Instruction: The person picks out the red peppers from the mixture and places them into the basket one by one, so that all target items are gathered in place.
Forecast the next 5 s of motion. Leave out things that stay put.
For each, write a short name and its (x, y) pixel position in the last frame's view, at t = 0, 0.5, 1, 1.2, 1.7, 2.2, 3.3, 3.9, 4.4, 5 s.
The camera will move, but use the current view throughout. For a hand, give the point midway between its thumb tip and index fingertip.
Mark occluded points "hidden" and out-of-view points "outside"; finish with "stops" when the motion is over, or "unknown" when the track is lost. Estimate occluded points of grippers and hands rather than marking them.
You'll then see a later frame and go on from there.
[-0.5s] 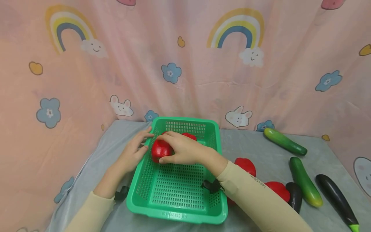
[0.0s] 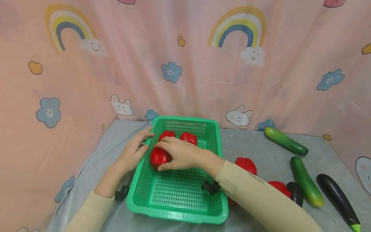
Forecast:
right hand: (165, 157) (167, 159) (167, 161) (167, 161) (168, 160) (167, 157) (169, 153) (181, 150) (193, 148) (207, 147)

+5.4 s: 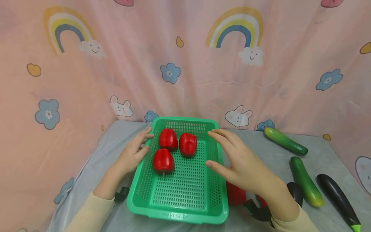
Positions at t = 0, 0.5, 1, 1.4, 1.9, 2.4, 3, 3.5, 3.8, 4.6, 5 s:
right hand: (215, 148) (223, 151) (230, 155) (235, 159) (240, 160) (243, 159) (244, 164) (245, 164) (245, 163) (244, 161) (243, 159)

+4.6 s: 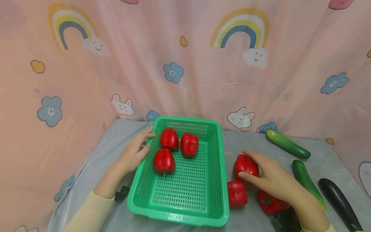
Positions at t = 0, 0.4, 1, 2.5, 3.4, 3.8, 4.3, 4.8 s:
red bell pepper: (246, 168) (244, 167) (243, 165) (233, 156) (221, 153) (216, 151) (208, 150) (200, 150)
right hand: (246, 163) (245, 161) (244, 160) (234, 151) (222, 149) (218, 147) (208, 146) (201, 147)

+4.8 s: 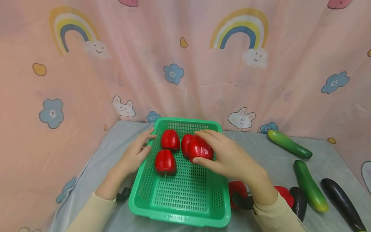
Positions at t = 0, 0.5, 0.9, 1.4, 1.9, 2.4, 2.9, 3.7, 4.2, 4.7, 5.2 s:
red bell pepper: (201, 150) (197, 149) (191, 150) (185, 154) (183, 157) (183, 159) (183, 163) (184, 166) stops
right hand: (202, 147) (199, 145) (191, 148) (186, 153) (184, 154) (184, 158) (184, 161) stops

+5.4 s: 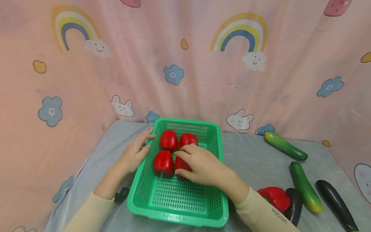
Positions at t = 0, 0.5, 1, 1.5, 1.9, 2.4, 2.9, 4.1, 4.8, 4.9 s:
right hand: (184, 163) (186, 167) (191, 169) (197, 169) (201, 170) (205, 171) (209, 172) (227, 172) (233, 177) (233, 178)

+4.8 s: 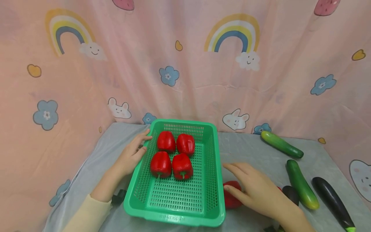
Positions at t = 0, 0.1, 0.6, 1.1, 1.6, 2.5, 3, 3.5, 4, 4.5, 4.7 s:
red bell pepper: (233, 195) (233, 195) (233, 195) (231, 191) (232, 192) (232, 189) (234, 186) (237, 183) (239, 179) (241, 177) (242, 178)
right hand: (229, 176) (229, 177) (228, 182) (227, 189) (227, 194) (228, 189) (232, 185) (237, 181) (240, 178) (242, 174) (241, 174)

